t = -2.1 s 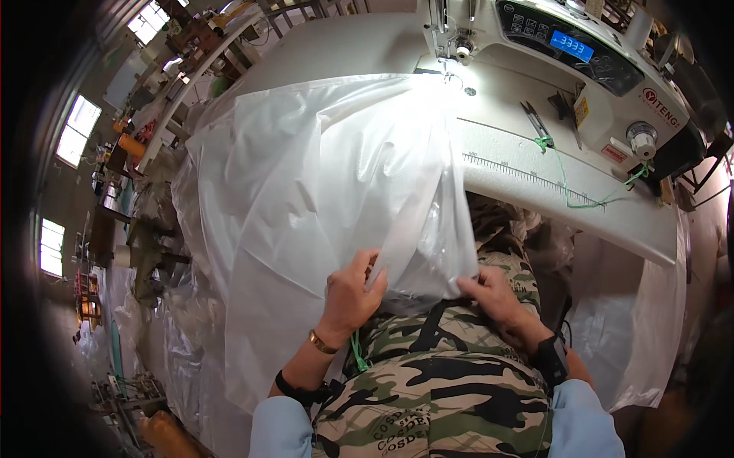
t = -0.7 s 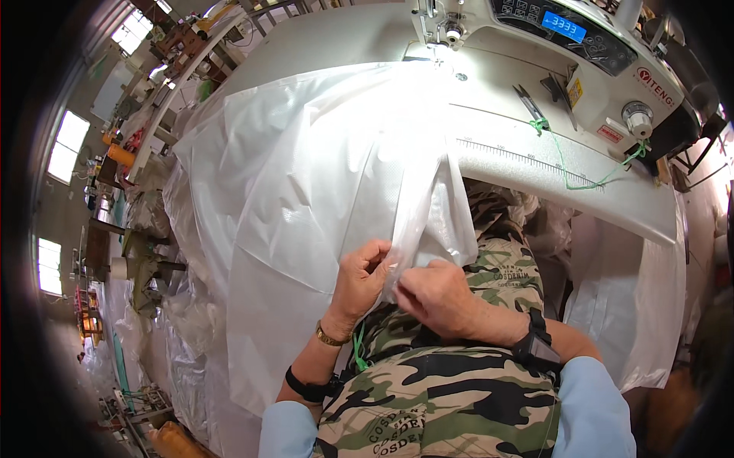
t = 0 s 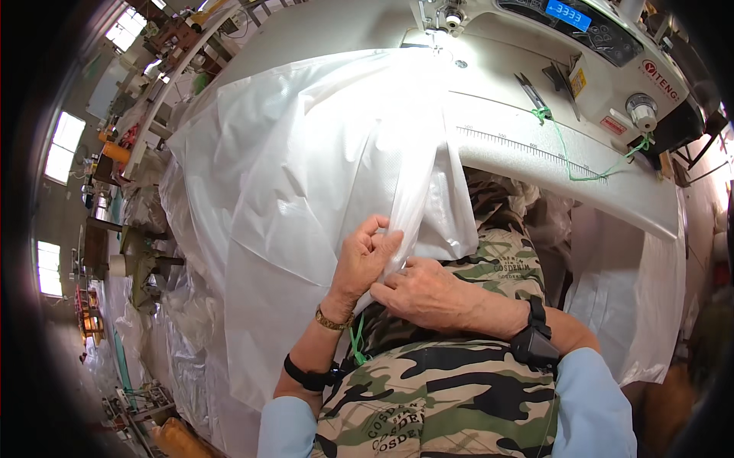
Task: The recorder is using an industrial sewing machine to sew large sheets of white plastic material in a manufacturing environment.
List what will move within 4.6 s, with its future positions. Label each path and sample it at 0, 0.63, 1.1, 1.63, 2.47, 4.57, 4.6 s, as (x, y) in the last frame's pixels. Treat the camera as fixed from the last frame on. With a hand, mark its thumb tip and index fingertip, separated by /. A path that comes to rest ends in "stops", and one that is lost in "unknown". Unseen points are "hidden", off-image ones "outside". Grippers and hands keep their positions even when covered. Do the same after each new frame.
large white plastic sheet: (321, 177) (315, 183) (312, 187) (315, 179) (295, 148) (285, 168) (286, 167)
left hand: (396, 232)/(398, 236) (388, 236)/(386, 238) (418, 248)/(409, 251) (408, 252)/(414, 249) (340, 239)/(342, 239) (364, 226)/(362, 216) (362, 227)/(361, 213)
right hand: (387, 307)/(391, 295) (394, 292)/(399, 279) (441, 260)/(451, 257) (413, 297)/(419, 288) (286, 254)/(278, 242) (401, 168)/(408, 151) (401, 168)/(408, 150)

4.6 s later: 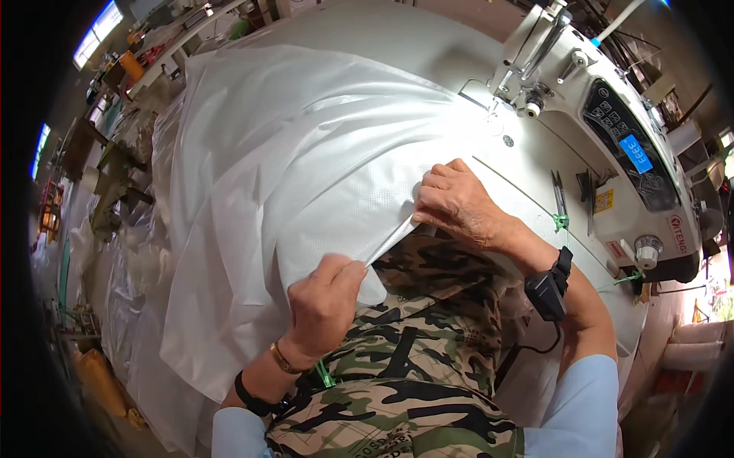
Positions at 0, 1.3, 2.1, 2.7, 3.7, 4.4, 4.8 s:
large white plastic sheet: (298, 177) (304, 172) (328, 155) (349, 118) (310, 156) (339, 170) (342, 180)
left hand: (356, 273)/(362, 261) (357, 274)/(369, 259) (399, 275)/(394, 272) (455, 187)/(444, 185) (288, 313)/(277, 289) (247, 186)/(238, 164) (260, 206)/(255, 193)
right hand: (414, 225)/(427, 208) (449, 158)/(468, 141) (459, 163)/(481, 137) (465, 155)/(478, 139) (470, 206)/(474, 211) (415, 354)/(405, 348) (488, 315)/(491, 313)

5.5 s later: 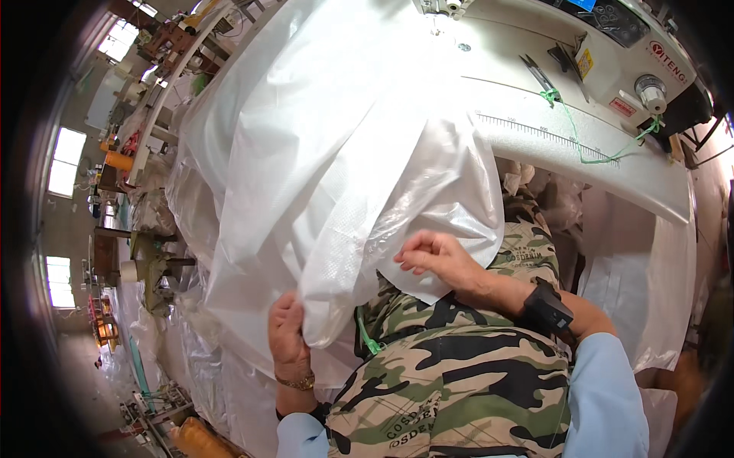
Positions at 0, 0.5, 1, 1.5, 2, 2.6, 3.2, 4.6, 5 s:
large white plastic sheet: (333, 166) (325, 176) (314, 174) (315, 171) (299, 182) (290, 195) (284, 210) (303, 192) (300, 196)
left hand: (305, 293)/(312, 287) (390, 249)/(388, 223) (378, 215)/(387, 208) (355, 204)/(361, 204) (380, 211)/(375, 216) (400, 209)/(395, 203) (409, 200)/(404, 205) (387, 172)/(385, 192) (424, 187)/(409, 203)
right hand: (404, 257)/(401, 253) (388, 294)/(385, 286) (406, 196)/(397, 206) (401, 227)/(406, 238) (421, 208)/(430, 194) (427, 206)/(446, 203) (432, 191)/(454, 163) (483, 219)/(488, 219) (438, 271)/(454, 268)

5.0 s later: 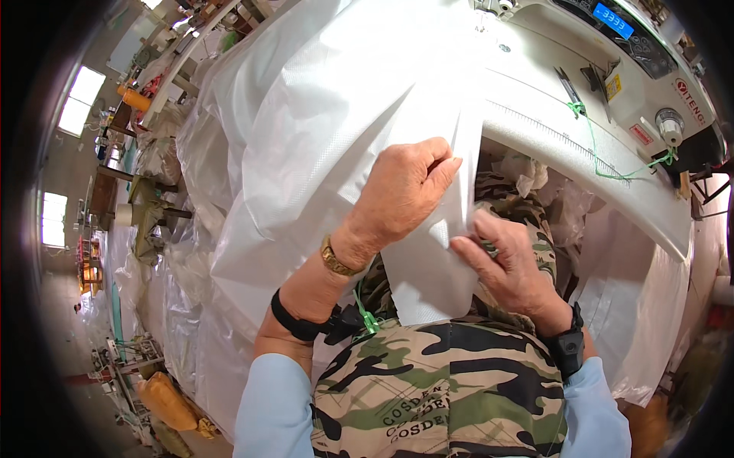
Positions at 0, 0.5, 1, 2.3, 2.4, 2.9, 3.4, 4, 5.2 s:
large white plastic sheet: (333, 143) (333, 151) (333, 122) (311, 168) (308, 171) (306, 170) (306, 170) (305, 168) (355, 98)
left hand: (455, 160)/(437, 173) (450, 179)/(436, 193) (366, 172)/(363, 174) (392, 208)/(393, 191) (393, 204)/(390, 179) (407, 201)/(397, 189) (402, 201)/(399, 189) (398, 198)/(404, 167) (419, 204)/(413, 209)
right hand: (455, 243)/(469, 245) (411, 268)/(427, 266) (376, 204)/(369, 185) (415, 168)/(414, 161) (413, 166)/(413, 161) (426, 177)/(421, 164) (422, 176)/(424, 168) (417, 167)/(424, 154) (457, 79)/(479, 68)

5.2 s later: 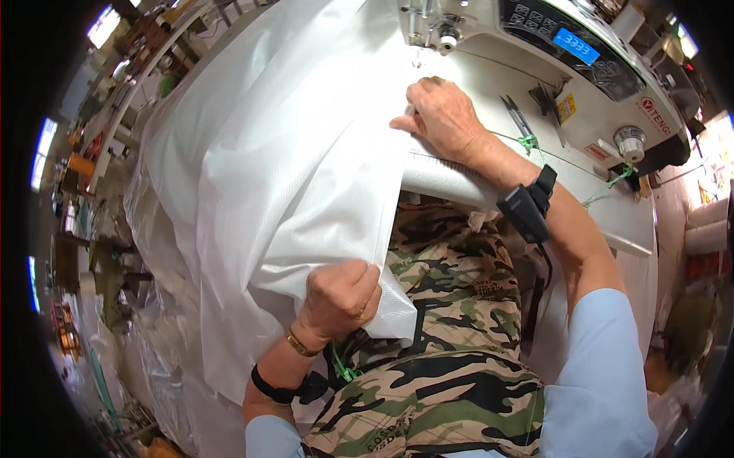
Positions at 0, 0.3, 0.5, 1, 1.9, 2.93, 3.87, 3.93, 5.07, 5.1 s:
large white plastic sheet: (287, 172) (289, 156) (292, 148) (284, 132) (289, 129) (288, 167) (300, 166) (297, 167) (305, 188) (305, 189)
left hand: (371, 279)/(365, 285) (376, 263)/(363, 275) (379, 237)/(367, 247) (396, 155)/(385, 159) (406, 163)/(390, 128) (255, 296)/(247, 295) (188, 312)/(218, 303) (186, 311)/(218, 301) (354, 251)/(338, 271) (353, 248)/(337, 272)
right hand: (394, 126)/(417, 109) (399, 124)/(417, 109) (401, 120)/(421, 102) (403, 121)/(418, 92) (419, 96)/(424, 92) (471, 253)/(475, 261) (318, 255)/(305, 256) (321, 231)/(309, 228) (408, 283)/(413, 275) (431, 260)/(434, 256)

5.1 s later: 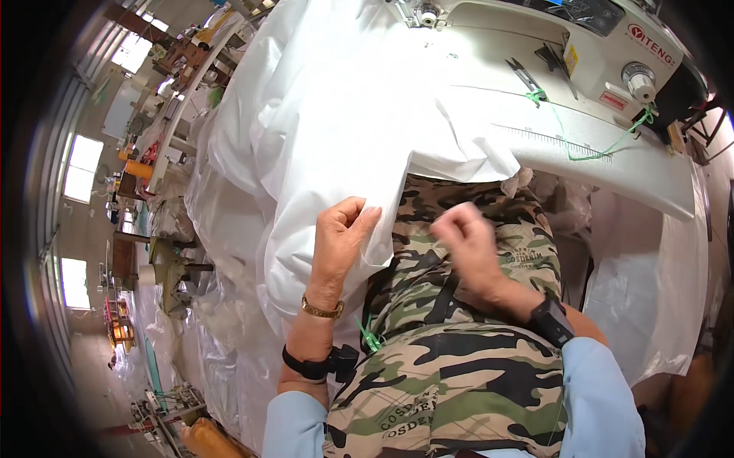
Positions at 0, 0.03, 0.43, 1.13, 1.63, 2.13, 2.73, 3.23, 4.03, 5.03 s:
large white plastic sheet: (333, 155) (333, 155) (329, 155) (290, 166) (309, 141) (304, 81) (300, 116) (300, 152) (311, 184) (315, 196)
left hand: (378, 206)/(365, 226) (377, 203)/(365, 226) (384, 189)/(386, 193) (406, 183)/(416, 181) (385, 156)/(390, 164) (379, 116)/(354, 122) (377, 173)/(370, 178) (389, 211)/(386, 211) (393, 208)/(432, 192) (405, 199)/(422, 197)
right hand: (431, 236)/(437, 231) (453, 216)/(458, 213) (498, 165)/(496, 177) (415, 187)/(402, 163) (417, 196)/(399, 173) (274, 163)/(271, 132) (324, 205)/(321, 195) (416, 205)/(421, 198) (431, 191)/(417, 182) (436, 186)/(409, 180)

